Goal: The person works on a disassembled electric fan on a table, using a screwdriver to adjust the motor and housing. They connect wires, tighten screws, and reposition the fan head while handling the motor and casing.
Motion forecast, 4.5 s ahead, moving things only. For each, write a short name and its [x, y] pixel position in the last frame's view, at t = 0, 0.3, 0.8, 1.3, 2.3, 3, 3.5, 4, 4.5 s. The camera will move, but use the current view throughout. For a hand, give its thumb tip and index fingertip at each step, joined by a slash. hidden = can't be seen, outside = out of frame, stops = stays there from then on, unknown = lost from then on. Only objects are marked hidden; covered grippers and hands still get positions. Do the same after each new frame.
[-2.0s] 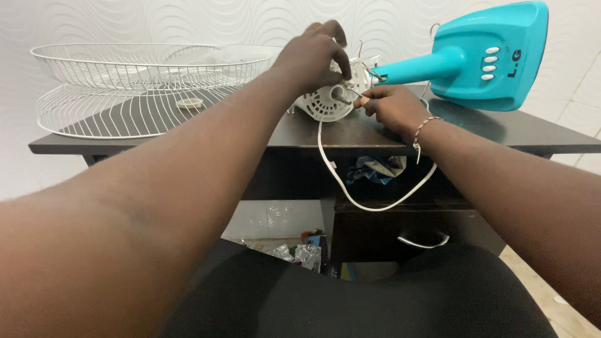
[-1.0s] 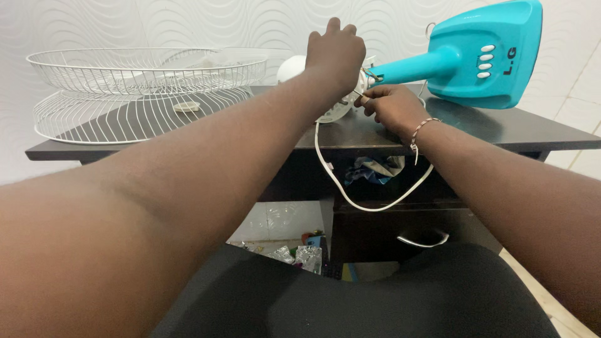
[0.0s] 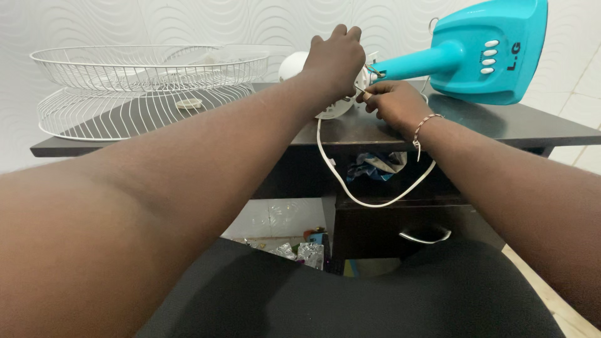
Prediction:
yellow-handled screwdriver: [366, 93] [368, 93] [363, 90] [363, 94] [375, 85] [371, 92] [368, 92] [378, 82] [376, 74]
white fan motor: [331, 93] [333, 93] [322, 85] [322, 85] [322, 87] [331, 88] [318, 83] [313, 82] [318, 81]
left hand: [349, 95]/[348, 69] [352, 83]/[354, 57] [310, 60]/[297, 63] [277, 114]/[270, 110] [295, 95]/[289, 91] [317, 87]/[309, 60] [303, 80]/[298, 55] [297, 80]/[293, 55] [334, 88]/[310, 50]
right hand: [369, 102]/[360, 101] [368, 101]/[360, 100] [365, 99]/[358, 101] [364, 102]/[357, 103] [365, 93]/[367, 95] [359, 102]/[363, 94] [357, 100]/[356, 99] [368, 90]/[367, 95] [361, 74]/[362, 99]

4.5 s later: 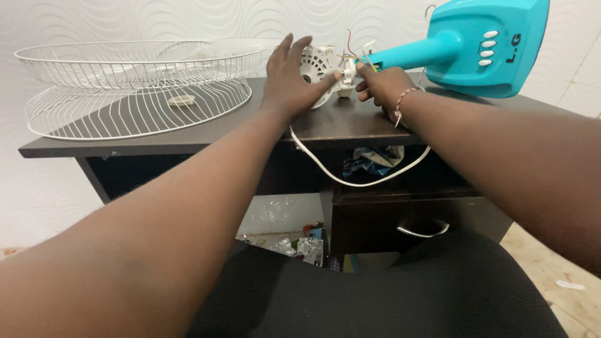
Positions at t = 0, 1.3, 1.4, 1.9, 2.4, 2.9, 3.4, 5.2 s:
yellow-handled screwdriver: [373, 67] [360, 70] [360, 70] [362, 64] [365, 80] [369, 95] [372, 109] [372, 109]
white fan motor: [314, 75] [319, 76] [319, 76] [321, 74] [293, 73] [303, 74] [300, 75] [296, 72]
left hand: [330, 82]/[304, 42] [309, 84]/[312, 40] [308, 85]/[311, 40] [314, 77]/[312, 37] [347, 67]/[356, 47] [367, 71]/[376, 55] [362, 54]/[366, 49] [365, 54]/[361, 36]
right hand: [358, 67]/[359, 92] [347, 73]/[355, 92] [347, 74]/[356, 93] [355, 67]/[355, 88] [363, 77]/[371, 74] [354, 98]/[356, 94] [387, 63]/[385, 70] [387, 51]/[386, 44]

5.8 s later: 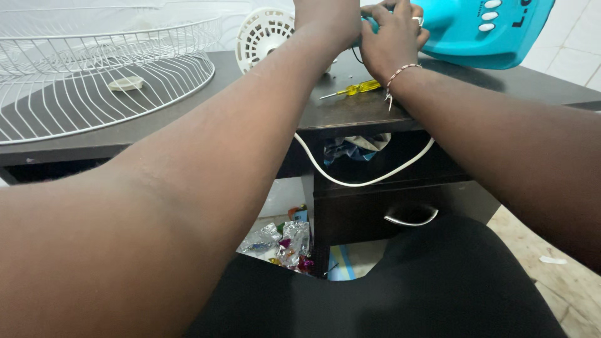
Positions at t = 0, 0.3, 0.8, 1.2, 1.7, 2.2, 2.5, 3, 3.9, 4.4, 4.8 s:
white fan motor: [266, 40] [262, 39] [260, 37] [259, 36] [261, 35] [261, 35] [263, 33] stops
turquoise fan base: [479, 20] [479, 22] [477, 24] [476, 25] [477, 24] [476, 25] [478, 19] [489, 9] [491, 9] [488, 14] [485, 17]
left hand: [350, 21]/[346, 9] [344, 15]/[341, 12] [337, 21]/[336, 20] [337, 24]/[336, 23] [347, 25]/[340, 18] [349, 26]/[344, 15] [344, 35]/[347, 11] [351, 31]/outside [343, 24]/outside [340, 25]/outside [345, 25]/outside
right hand: [363, 28]/[364, 18] [360, 25]/[367, 16] [367, 28]/[375, 10] [363, 23]/[371, 14] [359, 28]/[362, 13] [354, 27]/[362, 7] [354, 30]/[355, 17] [365, 34]/[369, 15] [358, 35]/outside [356, 32]/outside [364, 32]/[368, 17]

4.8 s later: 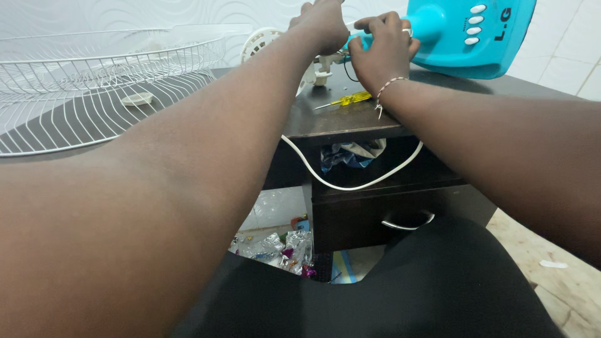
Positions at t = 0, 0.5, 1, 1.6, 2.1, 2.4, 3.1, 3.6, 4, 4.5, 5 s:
left hand: [338, 37]/[338, 9] [345, 41]/[344, 5] [342, 35]/[341, 17] [335, 34]/[342, 3] [341, 33]/[340, 6] [338, 32]/[334, 24] [334, 34]/[335, 33] [337, 30]/[339, 24] [336, 35]/[336, 32] [343, 45]/[336, 38] [347, 50]/[336, 37]
right hand: [356, 44]/[359, 30] [345, 48]/[353, 14] [354, 45]/[352, 17] [359, 39]/[360, 11] [361, 40]/[356, 31] [362, 40]/[358, 30] [355, 42]/[355, 31] [353, 43]/[357, 16] [349, 39]/[358, 15] [364, 27]/[354, 24] [348, 26]/[367, 15]

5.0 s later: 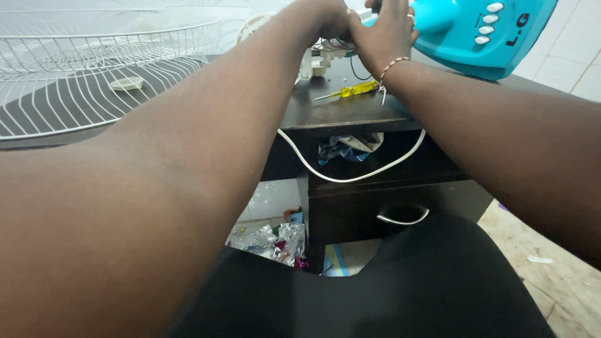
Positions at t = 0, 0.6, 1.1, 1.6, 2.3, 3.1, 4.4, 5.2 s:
turquoise fan base: [478, 24] [474, 22] [481, 21] [483, 20] [483, 19] [479, 19] [489, 4] outside
left hand: [350, 43]/[338, 29] [352, 45]/[340, 12] [356, 45]/[343, 27] [357, 43]/[341, 24] [348, 33]/[335, 23] [352, 44]/[334, 25] [363, 52]/[335, 35] [367, 53]/[336, 33]
right hand: [352, 18]/[372, 7] [362, 17]/[363, 6] [356, 20]/[380, 4] [372, 12]/[362, 14] [355, 16]/[365, 11] [358, 25]/[352, 13] [352, 25]/[371, 21] [349, 22]/[382, 11]

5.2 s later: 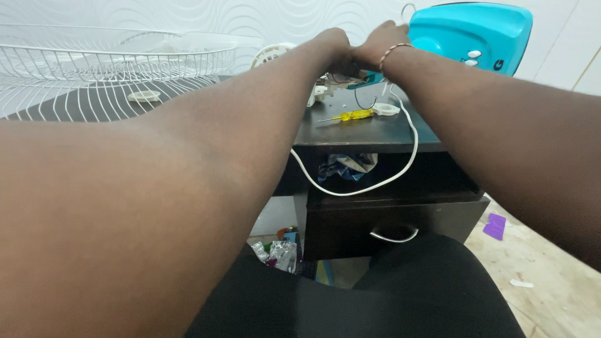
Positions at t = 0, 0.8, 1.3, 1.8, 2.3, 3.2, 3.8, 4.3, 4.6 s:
white fan motor: [272, 54] [272, 56] [271, 56] [270, 56] [272, 56] [276, 60] [277, 69] [284, 81] [284, 81]
turquoise fan base: [468, 42] [463, 44] [462, 43] [463, 43] [464, 42] [460, 57] [458, 65] [453, 63] [453, 63]
small white plastic bracket: hidden hidden [358, 54] [356, 53] [360, 53] [360, 52] [362, 54] [251, 49] [246, 78]
left hand: [363, 82]/[336, 64] [359, 79]/[348, 64] [361, 78]/[341, 64] [359, 80]/[334, 64] [359, 80]/[350, 62] [363, 79]/[350, 62] [352, 59]/[346, 57] [248, 53]/[245, 53] [236, 86]/[236, 83]
right hand: [348, 56]/[376, 48] [362, 43]/[373, 45] [361, 54]/[355, 50] [357, 57]/[355, 49] [358, 46]/[363, 52] [367, 51]/[368, 47] [366, 60]/[372, 53] [364, 70]/[363, 70] [364, 71]/[362, 70]

